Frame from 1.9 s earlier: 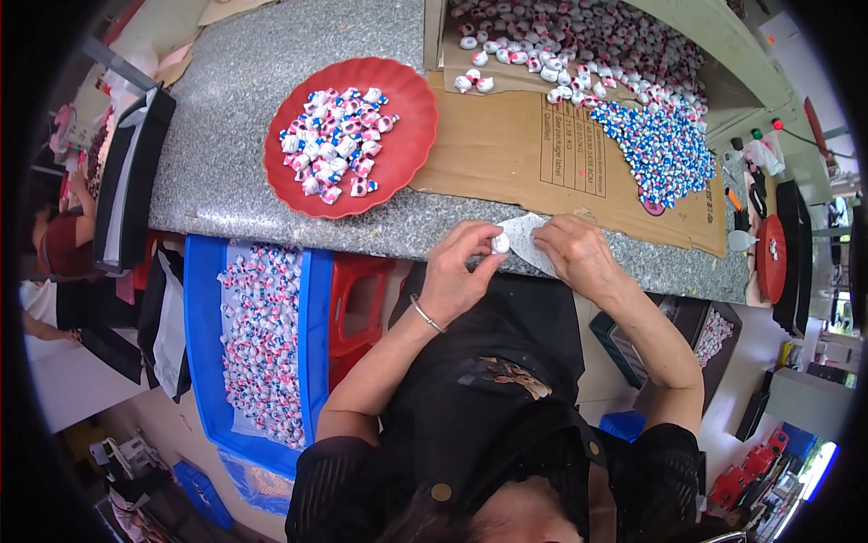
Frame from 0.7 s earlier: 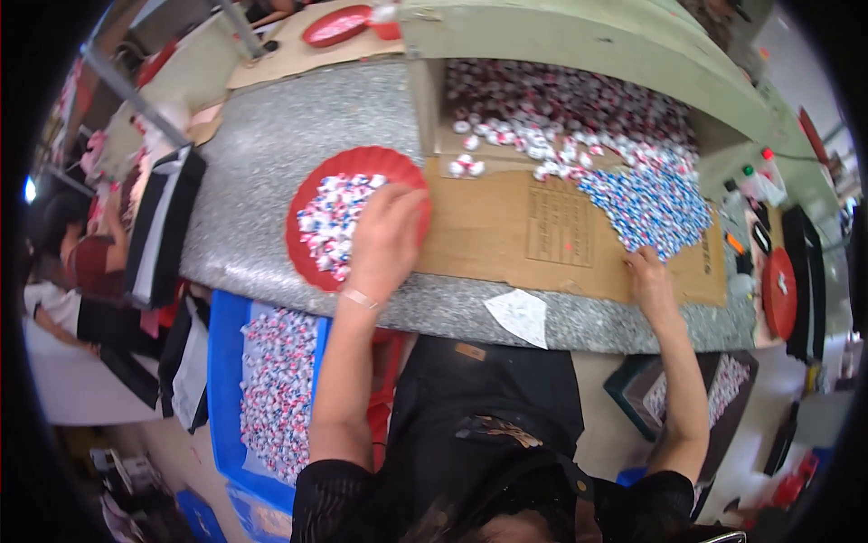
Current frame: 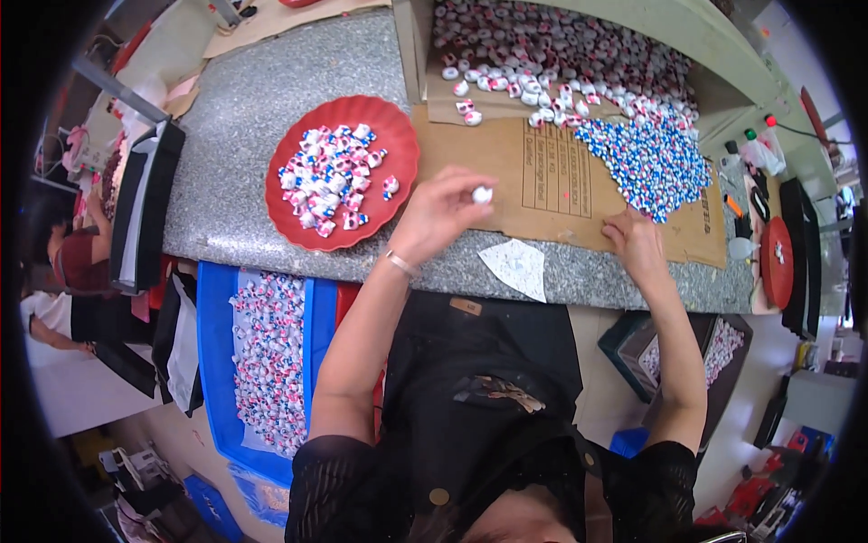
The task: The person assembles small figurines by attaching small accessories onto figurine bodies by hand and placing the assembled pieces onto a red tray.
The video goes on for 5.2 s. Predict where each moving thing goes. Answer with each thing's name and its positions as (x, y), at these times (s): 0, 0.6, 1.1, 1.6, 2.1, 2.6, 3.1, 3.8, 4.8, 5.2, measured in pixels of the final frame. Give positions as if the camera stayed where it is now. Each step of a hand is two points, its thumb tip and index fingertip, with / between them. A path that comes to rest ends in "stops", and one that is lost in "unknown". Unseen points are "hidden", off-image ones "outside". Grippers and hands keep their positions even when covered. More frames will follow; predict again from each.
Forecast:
white and pink figurine body: (483, 194) (474, 266) (494, 275) (515, 292) hidden hidden hidden hidden hidden hidden
small blue and white accessory: (606, 224) (568, 244) (526, 265) (526, 292) hidden hidden hidden hidden hidden hidden
white and pink figurine body: (472, 118) (472, 118) (472, 118) (472, 118) (472, 118) (472, 118) (481, 169) (493, 255) (496, 272) (516, 285)
small blue and white accessory: hidden hidden hidden hidden hidden hidden hidden hidden (532, 263) (530, 283)
left hand: (488, 208)/(493, 183) (475, 283)/(473, 252) (496, 288)/(494, 265) (514, 294)/(528, 288) (365, 198)/(356, 159) (446, 196)/(444, 169) (475, 134)/(479, 118) (485, 259)/(495, 238) (498, 286)/(497, 262) (512, 286)/(531, 276)
right hand: (611, 231)/(612, 225) (531, 269)/(530, 263) (531, 272)/(531, 263) (532, 293)/(529, 290) (609, 183)/(608, 168) (595, 185)/(600, 174) (587, 153)/(575, 141) (597, 227)/(591, 216) (534, 269)/(532, 259) (530, 288)/(529, 283)

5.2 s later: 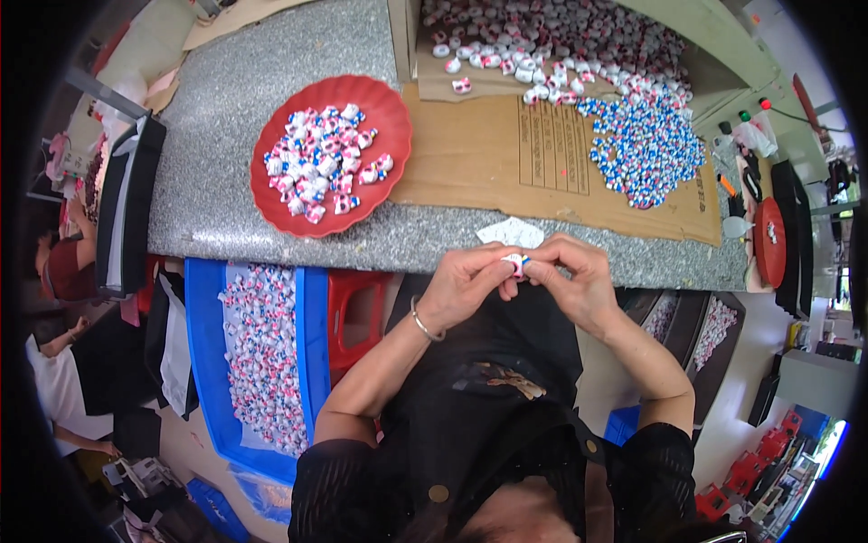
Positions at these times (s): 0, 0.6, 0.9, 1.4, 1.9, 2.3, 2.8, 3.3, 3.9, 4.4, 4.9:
white and pink figurine body: (461, 86) (461, 86) (444, 69) (484, 210) (463, 250) (471, 256) (475, 250) (500, 259) (454, 225) hidden hidden
small blue and white accessory: hidden hidden hidden hidden hidden (581, 189) (553, 218) (516, 255) (470, 219) hidden hidden
left hand: (507, 265)/(526, 255) (413, 150)/(417, 122) (458, 100)/(461, 86) (481, 223)/(483, 195) (459, 257)/(465, 238) (469, 268)/(473, 238) (480, 268)/(476, 237) (498, 272)/(499, 247) (448, 233)/(455, 214) (501, 115)/(500, 99) (519, 151)/(519, 132)
right hand: (526, 267)/(525, 262) (594, 166)/(590, 158) (588, 172)/(581, 162) (580, 195)/(581, 190) (582, 195)/(577, 186) (583, 193)/(582, 187) (527, 252)/(520, 242) (526, 254)/(518, 250) (533, 232)/(528, 218) (582, 157)/(571, 143) (593, 217)/(582, 201)

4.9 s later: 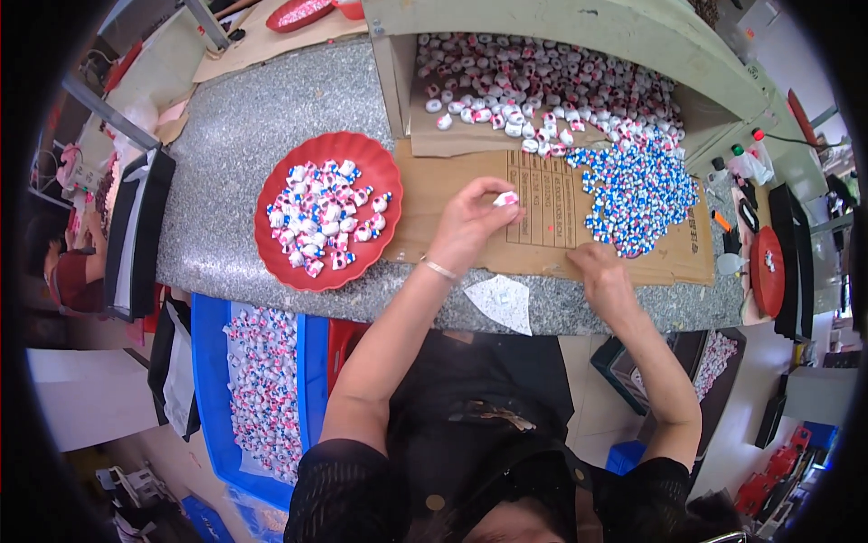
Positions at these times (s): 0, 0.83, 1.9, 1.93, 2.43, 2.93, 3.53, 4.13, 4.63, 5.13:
white and pink figurine body: (507, 200) (454, 306) (481, 321) (480, 318) hidden hidden hidden hidden hidden hidden
white and pink figurine body: hidden hidden hidden hidden (532, 147) (519, 155) (457, 296) (475, 308) (497, 331) (705, 279)
small blue and white accessory: hidden hidden hidden hidden hidden (576, 251) (547, 270) (510, 293) (510, 329) hidden
left hand: (511, 208)/(512, 188) (456, 320)/(458, 289) (483, 324)/(499, 313) (480, 323)/(496, 312) (489, 179)/(489, 167) (521, 161)/(511, 150) (451, 304)/(456, 281) (479, 317)/(477, 295) (497, 329)/(516, 320) (446, 244)/(456, 229)
right hand: (586, 268)/(575, 252) (518, 302)/(515, 298) (498, 330)/(493, 318) (496, 329)/(489, 315) (590, 227)/(584, 214) (578, 255)/(580, 249) (521, 305)/(518, 301) (514, 300)/(511, 293) (510, 338)/(508, 331) (707, 291)/(705, 285)

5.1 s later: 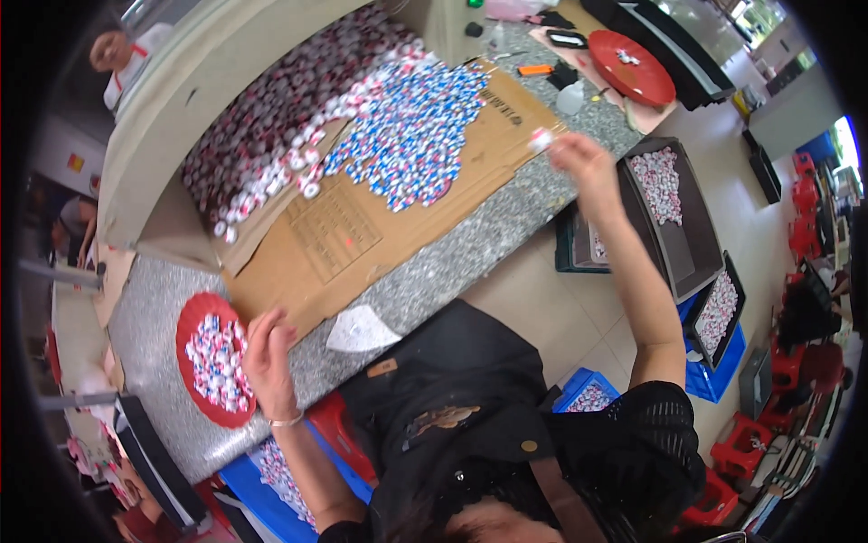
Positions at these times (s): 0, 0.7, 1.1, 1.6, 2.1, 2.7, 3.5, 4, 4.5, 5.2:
white and pink figurine body: (309, 189) (309, 189) (297, 239) (287, 307) (317, 347) (319, 359) (333, 361) (353, 360) (267, 362) hidden
small blue and white accessory: hidden hidden hidden (368, 203) (383, 246) hidden hidden (364, 346) (276, 346) hidden
left hand: (277, 330)/(278, 312) (299, 252)/(295, 245) (327, 190)/(320, 173) (297, 313)/(288, 291) (329, 355)/(320, 330) (335, 362)/(319, 339) (349, 364)/(329, 352) (364, 362)/(361, 341) (281, 361)/(273, 348) (262, 187)/(264, 172)
right hand: (552, 148)/(548, 143) (499, 202)/(494, 193) (406, 199)/(395, 192) (373, 205)/(363, 202) (390, 249)/(380, 242) (409, 236)/(400, 232) (372, 320)/(372, 318) (366, 349)/(361, 343) (382, 265)/(370, 253) (377, 242)/(374, 236)

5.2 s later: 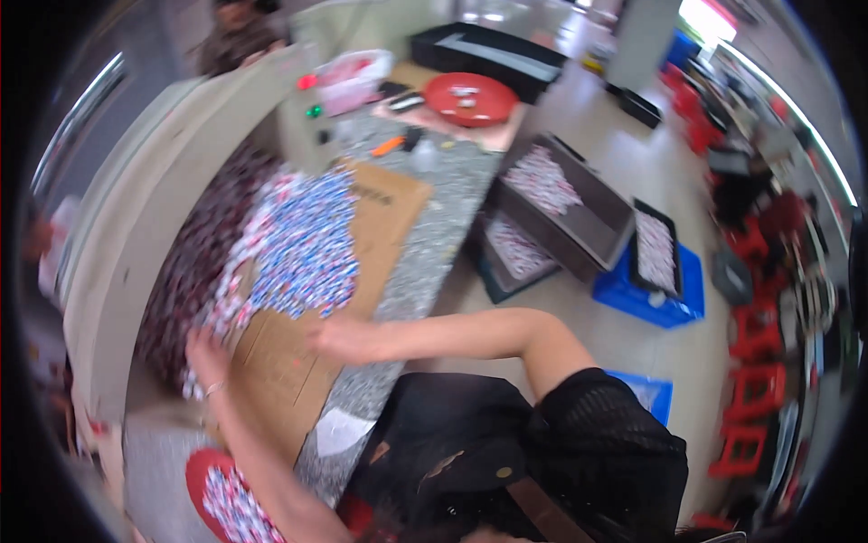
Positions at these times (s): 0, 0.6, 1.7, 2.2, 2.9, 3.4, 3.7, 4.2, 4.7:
white and pink figurine body: hidden hidden (335, 483) (331, 469) (352, 443) (345, 454) hidden hidden hidden
small blue and white accessory: hidden hidden (338, 380) (343, 402) (351, 433) (348, 445) hidden hidden hidden
white and pink figurine body: hidden hidden hidden (198, 395) (198, 395) (198, 395) (198, 395) (239, 426) (293, 458)
left hand: (211, 340)/(208, 326) (179, 328)/(173, 316) (333, 490)/(326, 477) (341, 471)/(321, 462) (365, 446)/(342, 439) (349, 456)/(348, 441) (239, 496)/(206, 491) (214, 379)/(201, 369) (304, 456)/(290, 443)
right hand: (325, 352)/(321, 348) (313, 355)/(315, 351) (345, 380)/(344, 374) (352, 418)/(348, 419) (353, 434)/(351, 434) (352, 444)/(348, 441) (341, 300)/(331, 300) (347, 330)/(339, 325) (347, 330)/(341, 327)

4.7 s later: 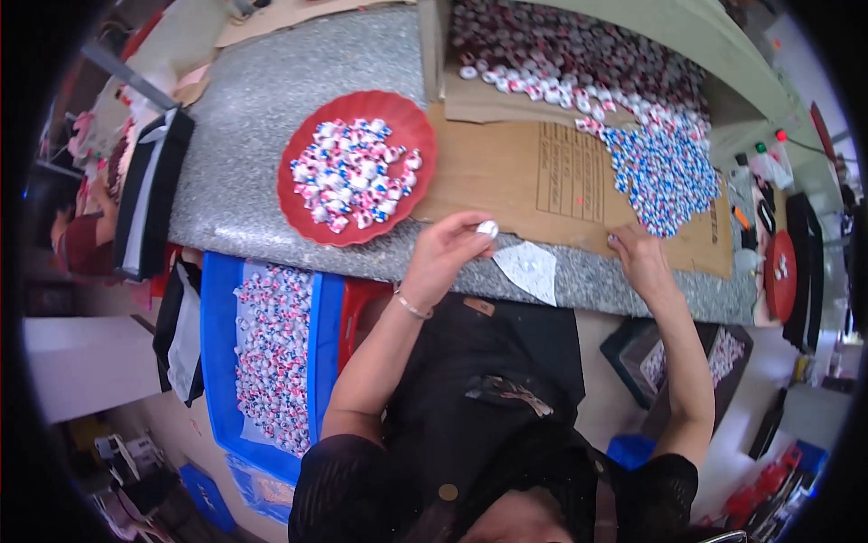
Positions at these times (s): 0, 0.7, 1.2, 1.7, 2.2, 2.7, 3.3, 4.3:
white and pink figurine body: (487, 229) (482, 273) (525, 289) (519, 284) hidden hidden hidden hidden
small blue and white accessory: (612, 238) (574, 262) (538, 284) (528, 286) hidden hidden hidden hidden
white and pink figurine body: hidden (472, 76) (472, 76) (472, 76) (472, 76) (488, 150) (505, 266) (509, 275)
small blue and white accessory: hidden hidden hidden hidden (642, 248) (618, 249) (583, 250) (541, 269)
left hand: (485, 239)/(488, 216) (486, 287)/(484, 261) (526, 298)/(530, 275) (514, 288)/(528, 277) (461, 143)/(464, 124) (475, 83)/(475, 63) (507, 273)/(511, 245) (510, 287)/(511, 264)
right hand: (615, 242)/(616, 235) (541, 275)/(542, 272) (543, 287)/(538, 280) (531, 298)/(530, 279) (644, 253)/(643, 243) (614, 247)/(611, 236) (588, 256)/(587, 247) (544, 278)/(543, 266)

